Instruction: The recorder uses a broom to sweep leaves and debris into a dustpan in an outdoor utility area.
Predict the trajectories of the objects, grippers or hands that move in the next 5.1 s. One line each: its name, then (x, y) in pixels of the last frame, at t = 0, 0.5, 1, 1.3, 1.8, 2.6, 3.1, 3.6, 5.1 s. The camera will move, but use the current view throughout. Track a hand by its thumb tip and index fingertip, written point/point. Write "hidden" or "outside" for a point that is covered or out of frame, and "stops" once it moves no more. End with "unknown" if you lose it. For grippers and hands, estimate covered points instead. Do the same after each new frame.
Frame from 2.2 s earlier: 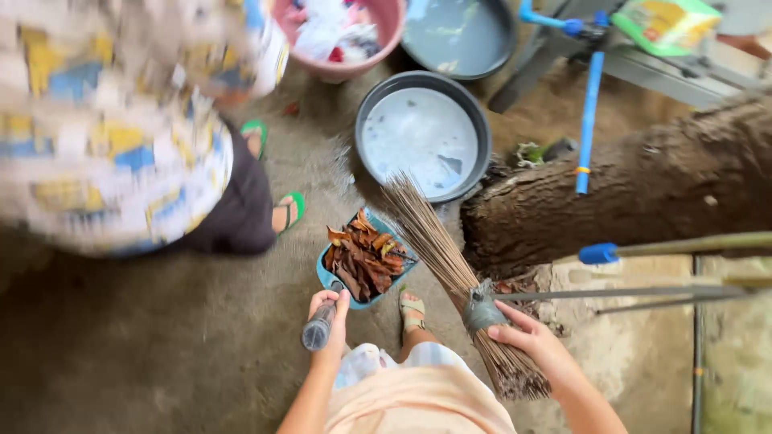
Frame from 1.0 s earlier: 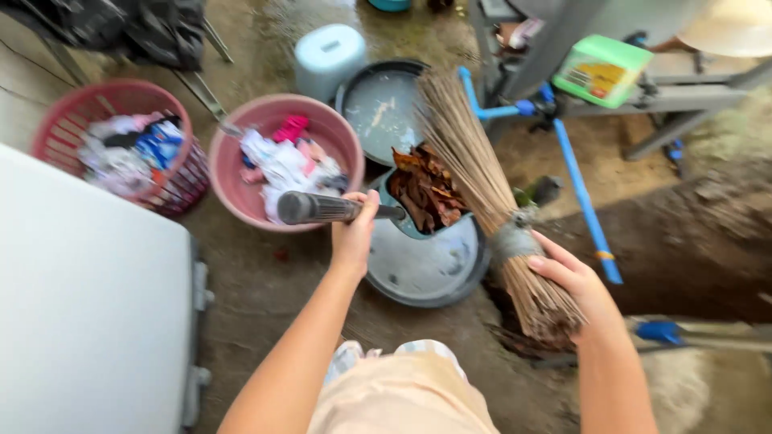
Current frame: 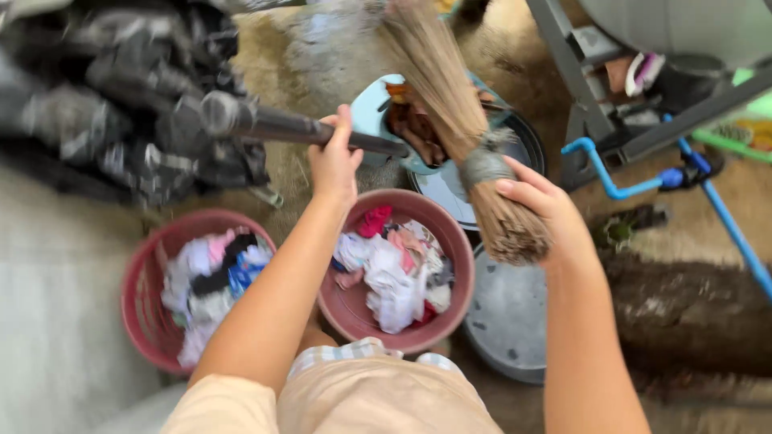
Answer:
blue long-handled dustpan: (410, 142) (328, 77) (319, 66) (309, 35) outside outside outside outside outside
stick broom: (461, 130) (343, 55) (320, 39) outside outside outside outside outside outside
left hand: (342, 110)/(342, 122) (270, 45)/(273, 66) (261, 29)/(266, 54) outside/(257, 20) outside outside outside outside outside
right hand: (506, 185)/(500, 159) (377, 105)/(388, 98) (354, 86)/(363, 80) (333, 46)/(351, 48) outside outside outside outside outside

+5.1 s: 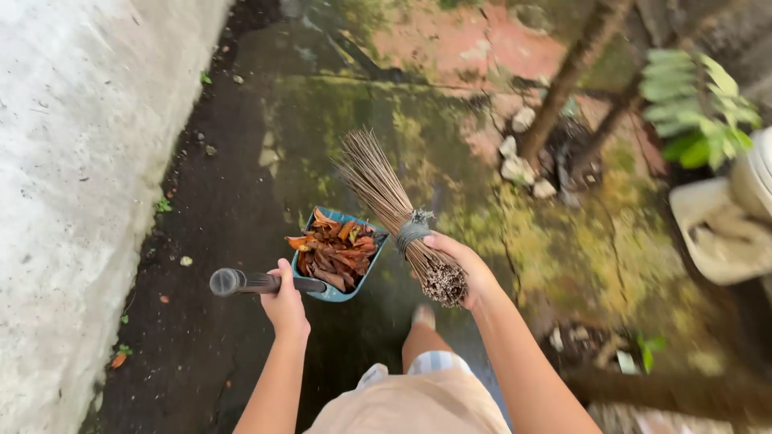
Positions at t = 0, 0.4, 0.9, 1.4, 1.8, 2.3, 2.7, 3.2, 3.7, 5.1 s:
blue long-handled dustpan: (332, 263) (321, 133) (278, 40) outside outside outside outside outside outside (496, 227)
stick broom: (401, 217) (373, 57) outside outside outside outside outside outside hidden hidden
left hand: (281, 261)/(286, 273) (269, 134)/(275, 149) (239, 33)/(243, 47) outside outside outside outside outside outside (505, 193)/(500, 192)
right hand: (429, 237)/(412, 234) (395, 74)/(386, 89) outside outside outside outside outside outside outside (489, 270)/(492, 280)

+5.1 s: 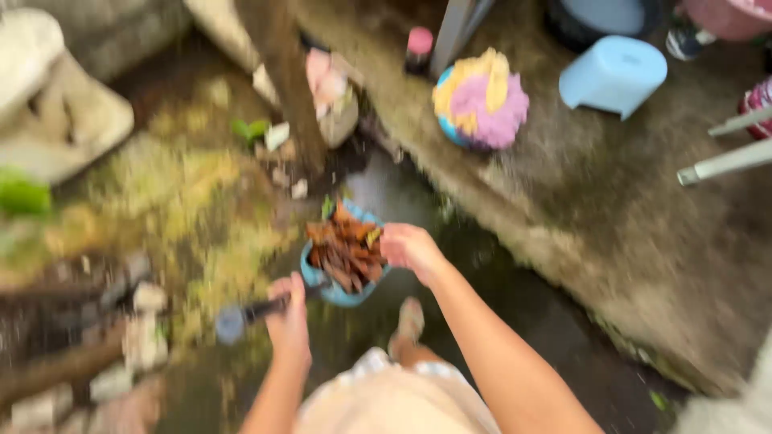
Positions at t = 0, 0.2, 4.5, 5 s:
blue long-handled dustpan: (340, 263) (365, 204) hidden hidden
red-stained foam sheet: hidden hidden (317, 117) (311, 94)
left hand: (298, 285)/(297, 292) (323, 236)/(323, 243) unknown
right hand: (386, 235)/(383, 229) (394, 172)/(389, 170) (334, 110)/(333, 113) (323, 100)/(313, 97)

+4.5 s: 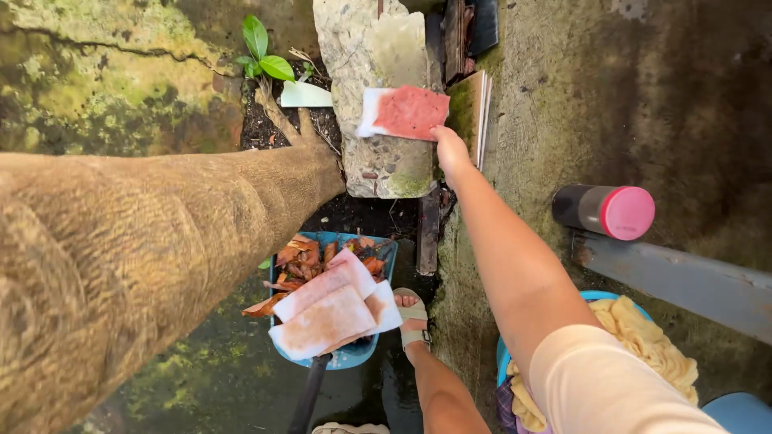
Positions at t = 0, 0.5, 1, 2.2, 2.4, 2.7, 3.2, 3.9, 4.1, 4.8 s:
red-stained foam sheet: (404, 113) (393, 125) (200, 427) hidden outside outside hidden outside outside outside
right hand: (432, 131)/(431, 127) (398, 161)/(395, 127) outside/(199, 406) outside outside outside outside outside outside outside

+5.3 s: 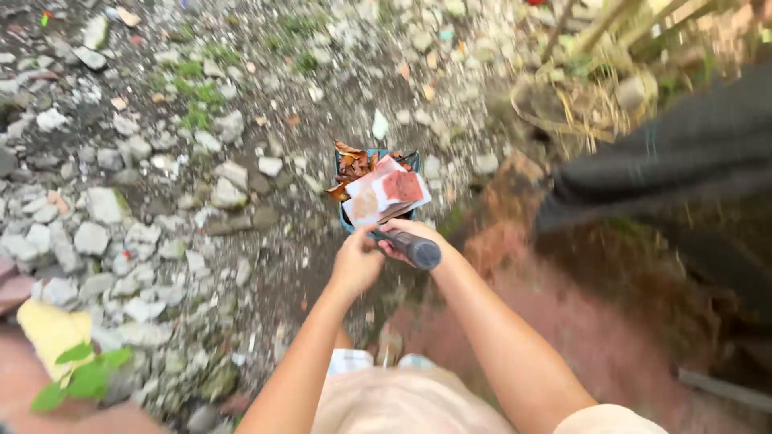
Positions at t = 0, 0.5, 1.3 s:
blue long-handled dustpan: (379, 197) (363, 120) (373, 34)
red-stained foam sheet: (399, 187) (382, 108) (392, 26)
stack of stained white foam sheets: (372, 199) (357, 121) (368, 33)
left hand: (380, 252)/(372, 225) (404, 148)/(401, 128) (402, 47)/(403, 34)
right hand: (385, 227)/(383, 233) (399, 150)/(392, 156) (398, 75)/(390, 77)

